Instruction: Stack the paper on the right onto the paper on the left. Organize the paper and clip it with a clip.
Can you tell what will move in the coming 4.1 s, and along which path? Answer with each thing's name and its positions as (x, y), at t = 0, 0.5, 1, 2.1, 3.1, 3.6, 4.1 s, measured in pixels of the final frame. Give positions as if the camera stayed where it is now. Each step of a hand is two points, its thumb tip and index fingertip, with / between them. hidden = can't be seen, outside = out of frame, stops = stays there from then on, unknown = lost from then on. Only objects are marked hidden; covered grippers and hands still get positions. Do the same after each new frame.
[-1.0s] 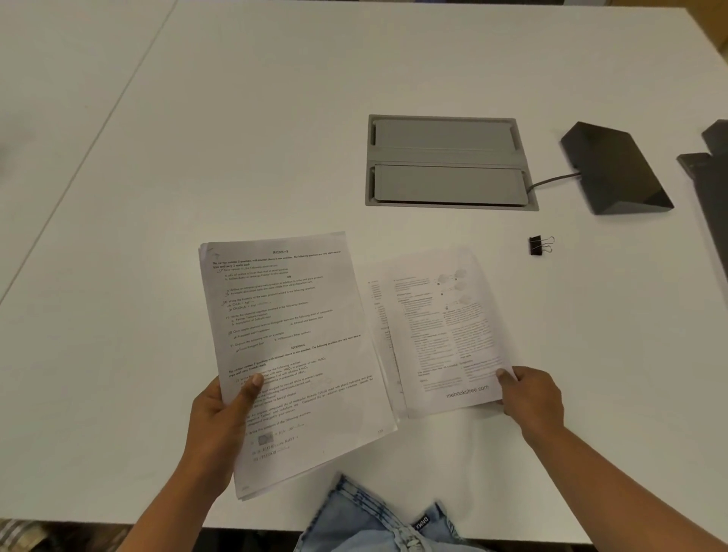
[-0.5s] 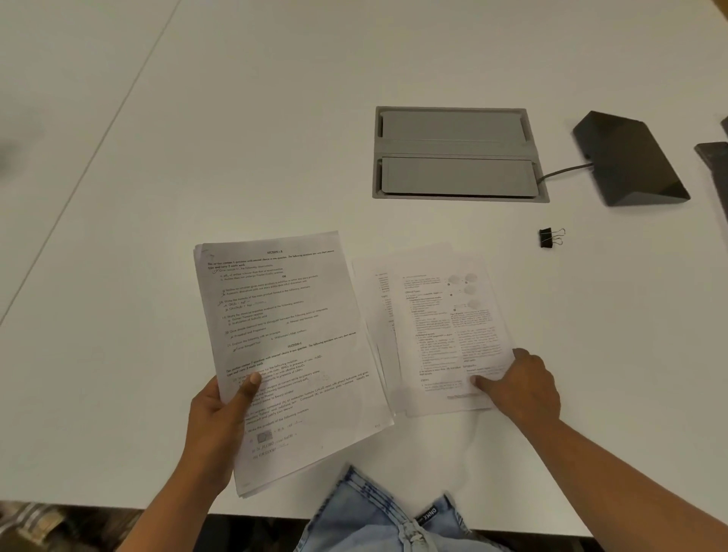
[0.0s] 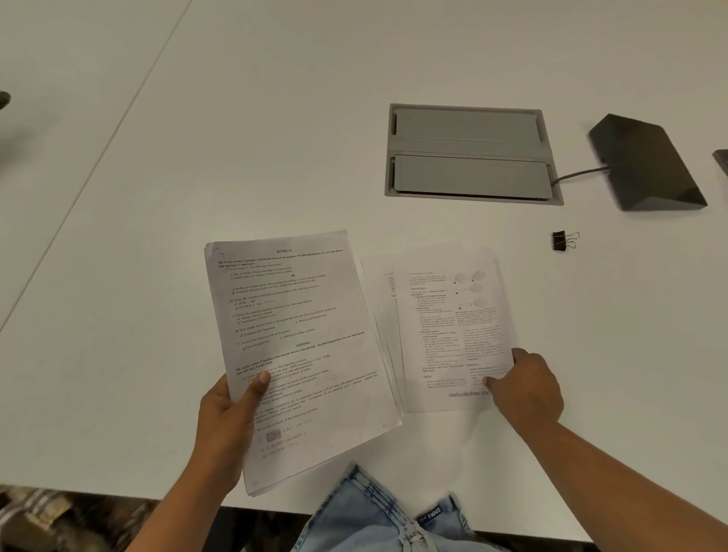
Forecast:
stack of printed question sheets: (303, 357) (285, 353) (312, 343) hidden hidden hidden hidden
stack of printed sheets with diagrams: (444, 328) (465, 308) (472, 293) (454, 290) (452, 312) stops
left hand: (267, 374)/(268, 366) (250, 369)/(251, 362) (288, 357)/(290, 349) (376, 312)/(382, 286) (368, 269)/(402, 270) (398, 270)/(399, 260) (392, 246)/(420, 248)
right hand: (485, 380)/(503, 365) (514, 358)/(517, 352) (536, 363)/(530, 343) (478, 310)/(486, 288) (554, 267)/(502, 265) (496, 308)/(507, 273) (543, 249)/(510, 241)

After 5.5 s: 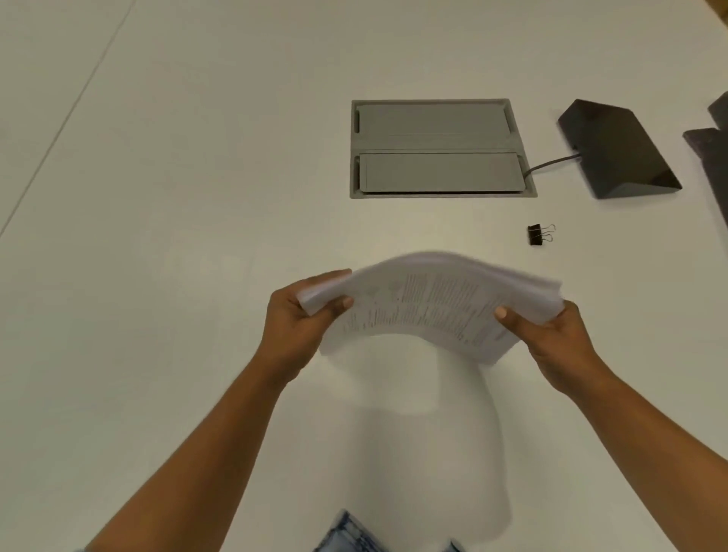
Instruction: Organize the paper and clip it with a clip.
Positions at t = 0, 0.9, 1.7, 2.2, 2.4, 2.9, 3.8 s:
stack of printed sheets with diagrams: (427, 300) (444, 283) (440, 257) (428, 258) (428, 294) (406, 296) (410, 296)
black binder clip: (537, 234) (537, 234) (537, 234) (537, 234) (537, 234) (530, 227) (439, 218)
left hand: (349, 296)/(352, 272) (388, 219)/(322, 124) (392, 249)/(391, 219) (394, 253)/(392, 235) (369, 227)/(377, 222) (358, 229)/(363, 221) (361, 239)/(358, 234)
right hand: (500, 310)/(497, 284) (485, 263)/(496, 289) (463, 264)/(477, 230) (462, 271)/(456, 259) (458, 295)/(445, 288) (523, 228)/(530, 229) (442, 212)/(445, 203)

